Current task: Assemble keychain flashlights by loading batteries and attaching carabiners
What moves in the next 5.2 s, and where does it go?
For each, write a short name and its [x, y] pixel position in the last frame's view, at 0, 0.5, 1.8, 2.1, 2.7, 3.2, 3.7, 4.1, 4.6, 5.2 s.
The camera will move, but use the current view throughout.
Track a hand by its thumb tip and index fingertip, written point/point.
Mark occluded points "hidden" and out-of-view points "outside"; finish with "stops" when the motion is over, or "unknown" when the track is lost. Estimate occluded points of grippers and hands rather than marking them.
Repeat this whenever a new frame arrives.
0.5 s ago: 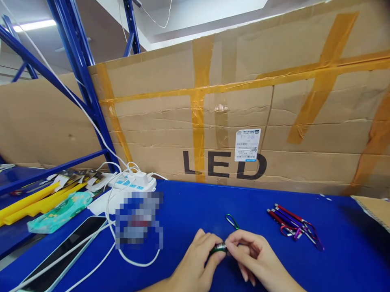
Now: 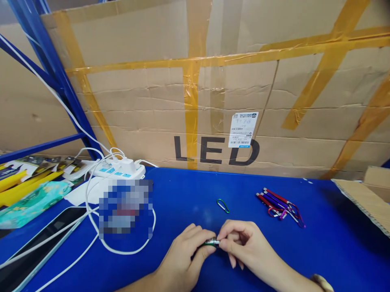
green flashlight body: [210, 243] [215, 257] [215, 251] [210, 255] [211, 257] [206, 247] [206, 246] [205, 246] [212, 257] [214, 267]
small flashlight end cap: [218, 242] [224, 258] hidden hidden hidden [218, 248] [217, 244] [217, 244] [222, 256] [222, 267]
left hand: [212, 243]/[218, 248] [221, 257]/[224, 280] [219, 256]/[222, 250] [220, 260]/[222, 251] [222, 262]/[224, 248] [210, 251]/[217, 250] [211, 251]/[217, 248] [212, 247]/[219, 248] [216, 257]/[225, 270] [217, 268]/[224, 282]
right hand: [211, 245]/[216, 244] [216, 261]/[223, 260] unknown

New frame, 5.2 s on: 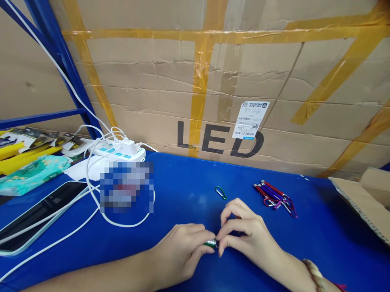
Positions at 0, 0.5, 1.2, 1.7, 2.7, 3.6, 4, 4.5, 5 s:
green flashlight body: [210, 243] [209, 237] [209, 230] [206, 228] [208, 230] [207, 230] [207, 230] [207, 231] [202, 230]
small flashlight end cap: [218, 243] [216, 236] [219, 228] [216, 228] [217, 230] [216, 230] [215, 231] [216, 231] hidden
left hand: [213, 244]/[217, 256] [209, 236]/[212, 250] [211, 232]/[217, 234] [210, 230]/[212, 234] [214, 233]/[212, 240] [211, 234]/[212, 241] [211, 233]/[212, 240] [212, 234]/[211, 242] [210, 228]/[210, 242]
right hand: [213, 241]/[218, 246] [205, 235]/[215, 239] [214, 229]/[221, 236] [213, 230]/[219, 238] [214, 231]/[223, 240] [213, 231]/[221, 242] [213, 230]/[220, 242] [213, 232]/[220, 242] [211, 237]/[217, 242]

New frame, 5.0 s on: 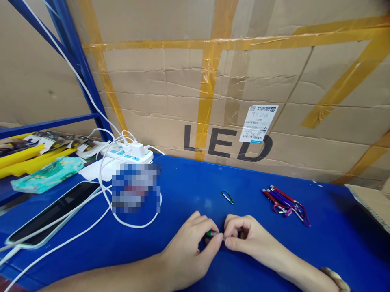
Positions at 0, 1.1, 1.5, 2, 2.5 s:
green flashlight body: [210, 234] [217, 238] [215, 246] [226, 245] [224, 252]
small flashlight end cap: hidden [224, 239] [230, 249] [235, 246] [232, 252]
left hand: [218, 233]/[218, 247] [217, 234]/[223, 251] [223, 245]/[228, 267] [225, 247]/[238, 265] [223, 251]/[229, 267]
right hand: [219, 242]/[226, 247] [216, 241]/[224, 244] [228, 240]/[234, 262] [248, 232]/[241, 256] [229, 248]/[243, 281]

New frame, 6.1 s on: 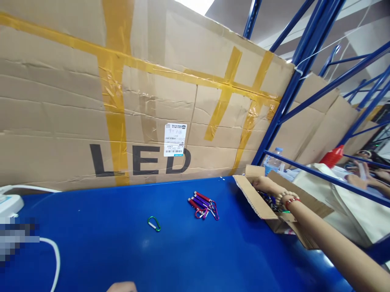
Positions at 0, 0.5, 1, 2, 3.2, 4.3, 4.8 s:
green flashlight body: hidden hidden outside outside [117, 288] outside [121, 286]
small flashlight end cap: hidden hidden [193, 226] hidden [141, 270] outside [134, 277]

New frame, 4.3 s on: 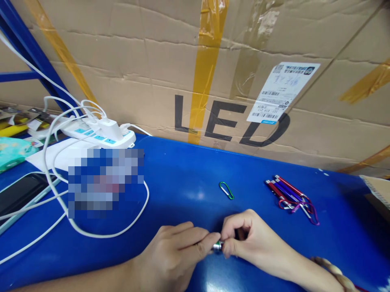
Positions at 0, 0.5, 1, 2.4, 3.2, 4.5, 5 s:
green flashlight body: [215, 247] [211, 233] [210, 240] [219, 246] [217, 256] [214, 249] [211, 247]
small flashlight end cap: [222, 245] [221, 232] [223, 242] [223, 245] [225, 256] [222, 249] [221, 248]
left hand: [204, 242]/[221, 239] [208, 233]/[228, 230] [210, 240]/[223, 245] [212, 248]/[222, 252] [218, 254]/[215, 266] [214, 252]/[224, 249] [214, 249]/[219, 263]
right hand: [211, 251]/[221, 255] [216, 239]/[223, 234] [229, 240]/[221, 247] [215, 248]/[227, 253] [219, 256]/[225, 259] [217, 257]/[237, 246] [231, 255]/[218, 257]

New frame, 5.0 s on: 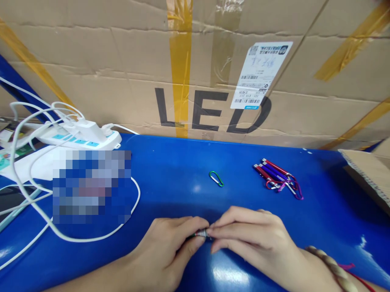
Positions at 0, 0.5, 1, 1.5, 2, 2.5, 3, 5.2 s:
green flashlight body: [200, 234] [206, 247] [204, 244] [207, 257] [206, 235] [208, 247] [208, 251] hidden
small flashlight end cap: [208, 234] [214, 249] [211, 245] [211, 239] [210, 234] [215, 247] [213, 250] hidden
left hand: [203, 236]/[209, 248] [207, 248]/[209, 261] [208, 243]/[208, 257] [205, 249]/[204, 265] [207, 237]/[208, 240] [197, 244]/[207, 248] [191, 254]/[209, 244] unknown
right hand: [217, 239]/[206, 242] [223, 240]/[217, 258] [223, 235]/[216, 252] unknown

